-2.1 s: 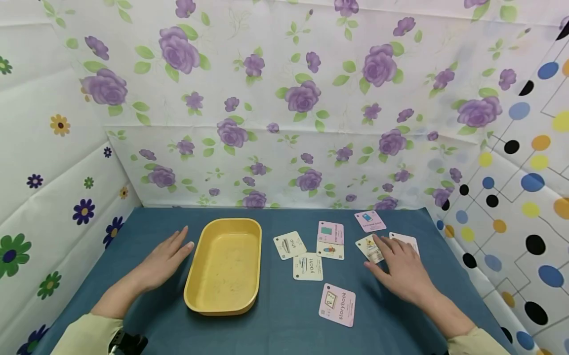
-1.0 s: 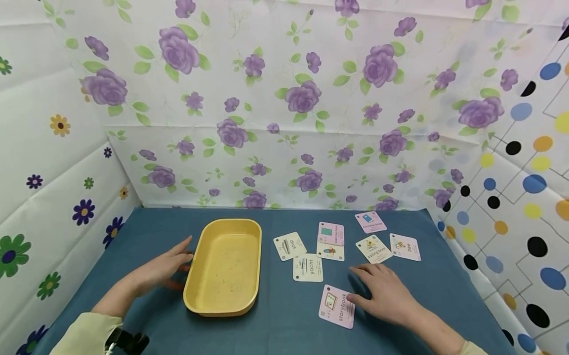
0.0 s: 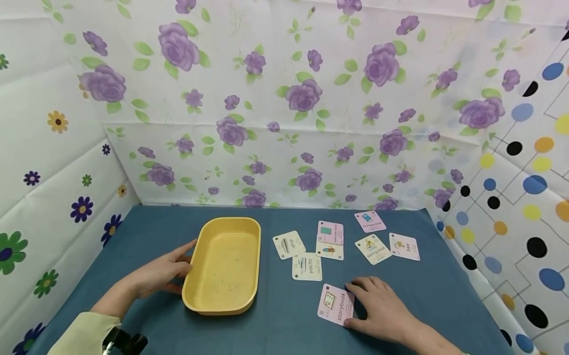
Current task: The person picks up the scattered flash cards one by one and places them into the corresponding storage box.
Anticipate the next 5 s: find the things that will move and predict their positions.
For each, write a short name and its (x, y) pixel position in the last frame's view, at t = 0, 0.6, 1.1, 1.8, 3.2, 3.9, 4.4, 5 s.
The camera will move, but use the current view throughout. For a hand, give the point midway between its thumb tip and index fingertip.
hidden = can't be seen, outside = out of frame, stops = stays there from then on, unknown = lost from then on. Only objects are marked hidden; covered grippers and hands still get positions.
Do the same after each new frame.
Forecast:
right hand: (338, 299) (338, 300) (338, 302) (339, 306) (340, 293) (341, 285) stops

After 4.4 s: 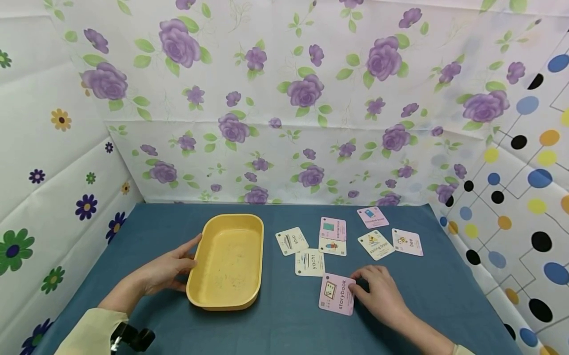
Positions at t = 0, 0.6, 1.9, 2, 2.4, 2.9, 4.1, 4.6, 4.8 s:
pink storybook flash card: (337, 294) (337, 294) (338, 281) (339, 279) (338, 271) (332, 264) (321, 244) (314, 234) (311, 232)
right hand: (344, 280) (345, 279) (348, 268) (348, 266) (348, 259) (343, 252) (332, 235) (326, 224) (322, 222)

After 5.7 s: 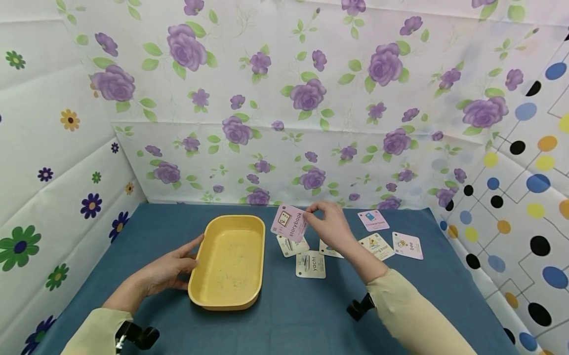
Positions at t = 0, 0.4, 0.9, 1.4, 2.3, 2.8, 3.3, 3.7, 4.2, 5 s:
pink storybook flash card: (290, 223) (282, 220) (271, 221) (256, 223) (243, 232) (239, 251) (236, 263) (234, 271) stops
right hand: (301, 213) (293, 210) (282, 211) (267, 212) (252, 220) (246, 236) (240, 247) (239, 252) (237, 248) (236, 232)

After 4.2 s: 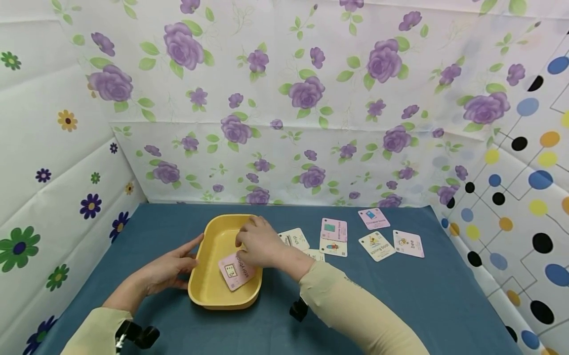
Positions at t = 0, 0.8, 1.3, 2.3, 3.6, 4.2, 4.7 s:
right hand: (237, 247) (235, 232) (240, 228) (270, 220) (322, 211) (347, 209) (368, 206)

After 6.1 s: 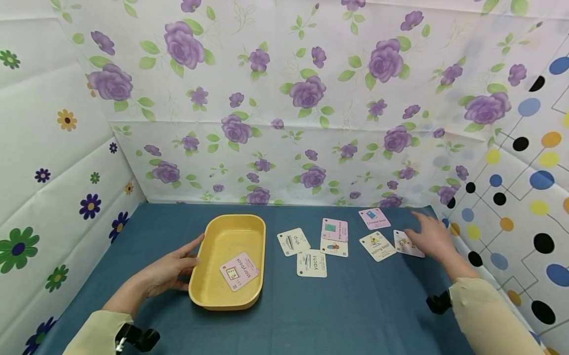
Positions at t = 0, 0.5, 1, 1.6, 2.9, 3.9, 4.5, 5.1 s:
right hand: (402, 219) (407, 233) (409, 240) (409, 241) (408, 241) (418, 238) (423, 235) (424, 231)

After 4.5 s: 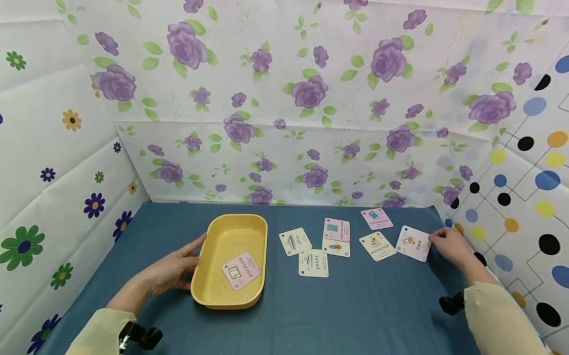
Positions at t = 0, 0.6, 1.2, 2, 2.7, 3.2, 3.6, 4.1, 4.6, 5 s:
pink bee flash card: (413, 244) (414, 238) (403, 232) (387, 226) (374, 224) (363, 223) (354, 223) (343, 225) (330, 228) (317, 229)
right hand: (426, 236) (427, 232) (414, 222) (398, 215) (385, 213) (374, 211) (365, 212) (352, 211) (339, 213) (326, 214)

